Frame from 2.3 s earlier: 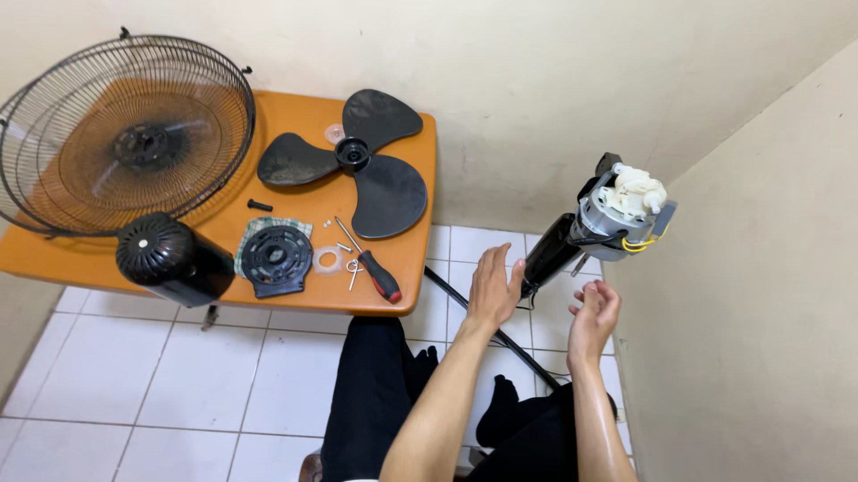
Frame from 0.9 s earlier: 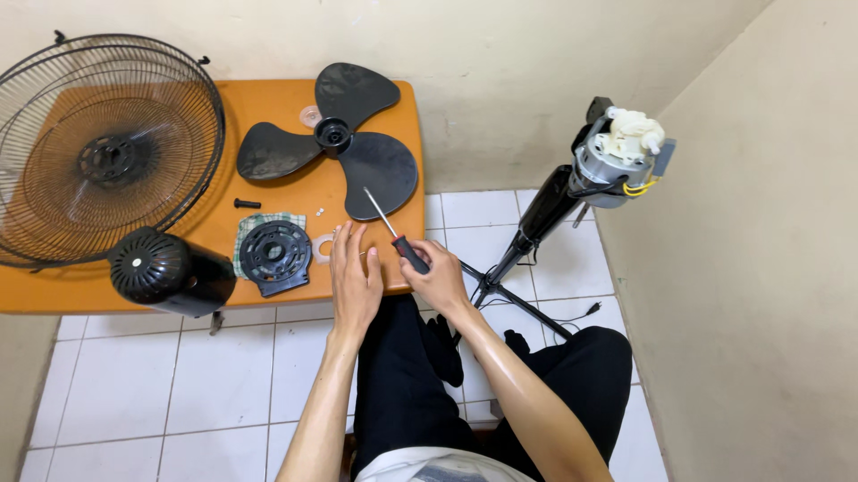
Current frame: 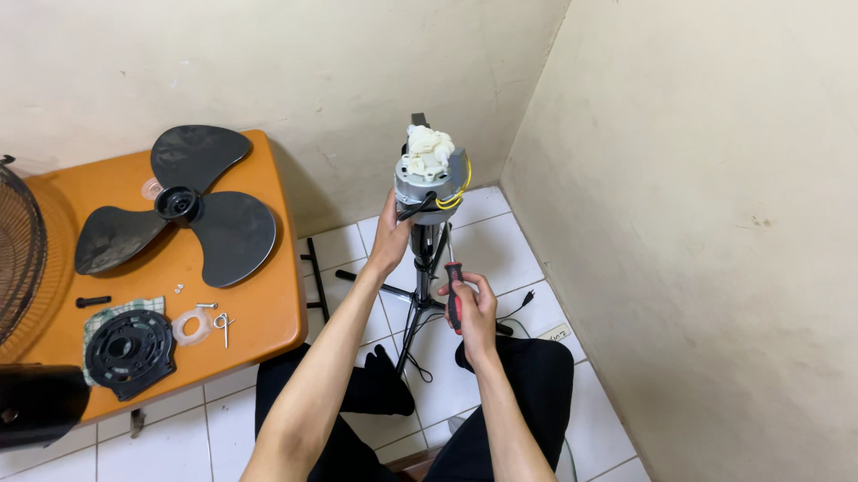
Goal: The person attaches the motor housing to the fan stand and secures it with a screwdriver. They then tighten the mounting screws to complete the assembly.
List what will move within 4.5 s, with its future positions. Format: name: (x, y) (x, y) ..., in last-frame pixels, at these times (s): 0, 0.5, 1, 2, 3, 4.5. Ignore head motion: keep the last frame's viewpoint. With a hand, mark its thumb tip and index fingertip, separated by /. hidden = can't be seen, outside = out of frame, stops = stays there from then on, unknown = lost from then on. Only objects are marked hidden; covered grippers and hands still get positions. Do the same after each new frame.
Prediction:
right hand: (458, 282)/(455, 276) (451, 270)/(447, 268) (452, 267)/(449, 267) (444, 261)/(444, 265) (464, 269)/(439, 261) (464, 269)/(439, 263)

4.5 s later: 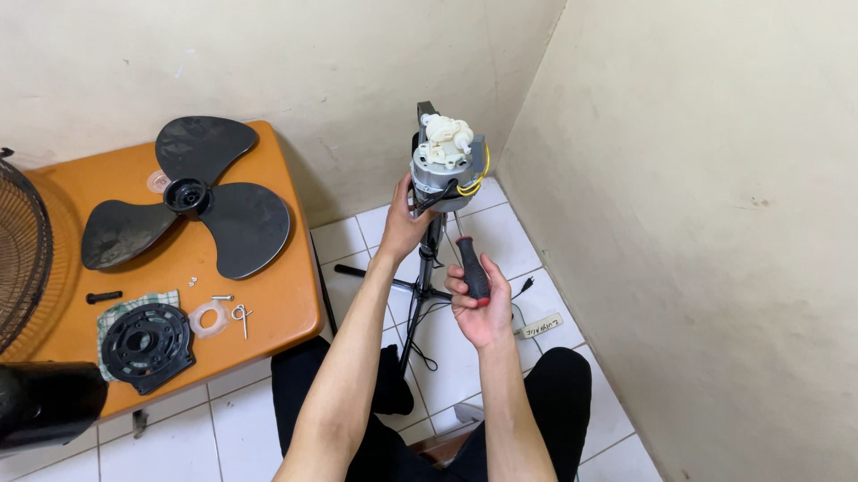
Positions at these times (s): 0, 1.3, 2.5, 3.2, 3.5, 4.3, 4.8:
right hand: (482, 258)/(457, 252) (475, 269)/(456, 261) (450, 269)/(473, 250) (461, 272)/(454, 268) (470, 270)/(461, 261) (460, 271)/(457, 261) (456, 271)/(455, 264)

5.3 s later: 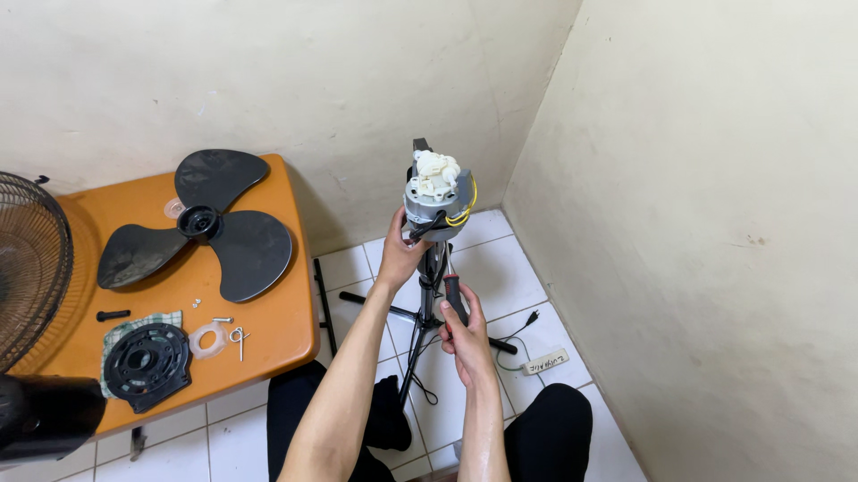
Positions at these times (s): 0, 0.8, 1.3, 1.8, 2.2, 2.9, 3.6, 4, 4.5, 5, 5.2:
left hand: (435, 237)/(412, 204) (435, 236)/(411, 202) (435, 235)/(411, 201) (435, 235)/(410, 201) (433, 235)/(409, 201) (433, 237)/(410, 203) (434, 237)/(410, 203) (432, 237)/(409, 204) (443, 259)/(411, 201) (424, 298)/(414, 278) (427, 315)/(416, 290)
right hand: (444, 304)/(453, 287) (455, 303)/(440, 294) (454, 303)/(449, 289) (467, 298)/(463, 287) (469, 293)/(468, 286) (450, 303)/(457, 291) (453, 306)/(460, 292) (448, 303)/(451, 290) (461, 305)/(460, 287) stops

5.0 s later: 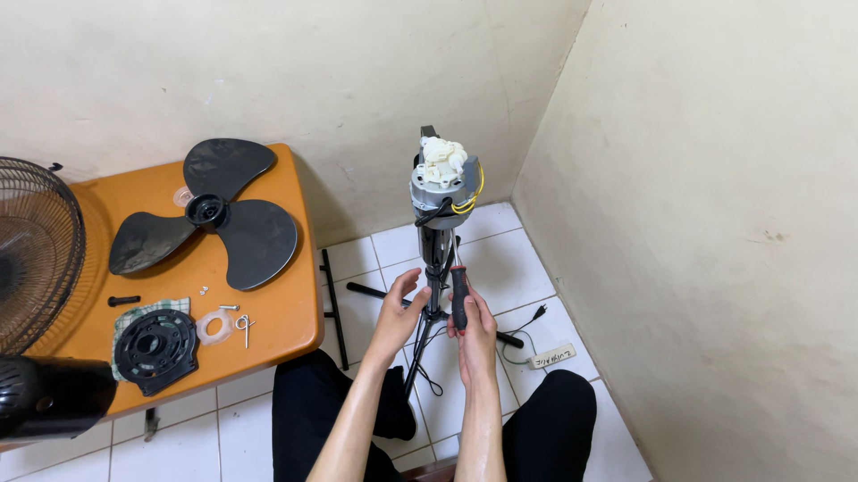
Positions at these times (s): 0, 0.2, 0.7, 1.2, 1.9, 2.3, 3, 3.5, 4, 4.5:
left hand: (428, 288)/(419, 269) (431, 304)/(421, 280) (438, 303)/(426, 276) (461, 216)/(436, 157) (475, 184)/(462, 147) stops

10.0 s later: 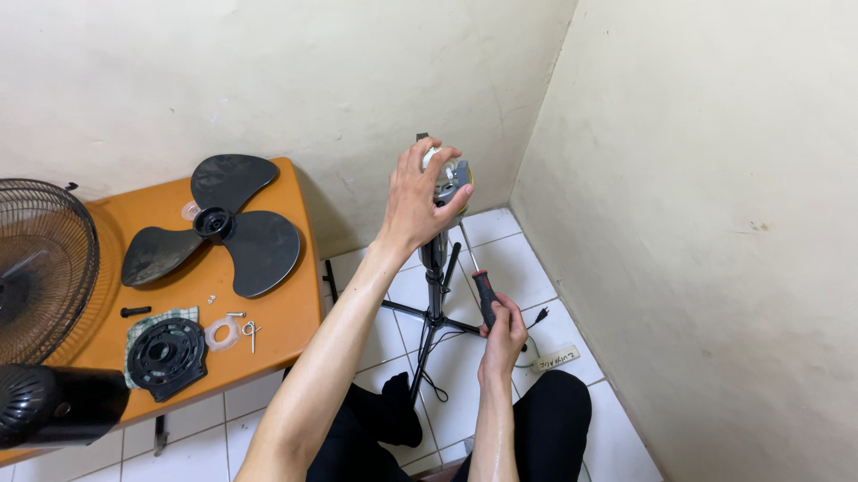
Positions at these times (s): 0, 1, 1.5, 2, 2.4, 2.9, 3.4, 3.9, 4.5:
red and black screwdriver: (484, 284) (505, 290) (500, 294) (522, 274) (491, 278) (456, 272) (398, 265) (318, 277) (318, 285)
small silver screw: hidden hidden (460, 218) (459, 236) (453, 291) (414, 277) (352, 277) hidden hidden
left hand: (468, 192)/(456, 154) (454, 236)/(446, 202) (460, 229)/(462, 216) (456, 245)/(457, 233) (454, 293)/(452, 285) (410, 281)/(417, 274) (354, 282)/(351, 276) (282, 311)/(276, 307) (290, 311)/(281, 302)
right hand: (499, 304)/(492, 296) (532, 316)/(520, 298) (531, 321)/(518, 302) (529, 311)/(517, 283) (468, 296)/(478, 278) (422, 280)/(430, 271) (369, 279)/(373, 272) (303, 292)/(309, 291) (306, 302)/(310, 299)

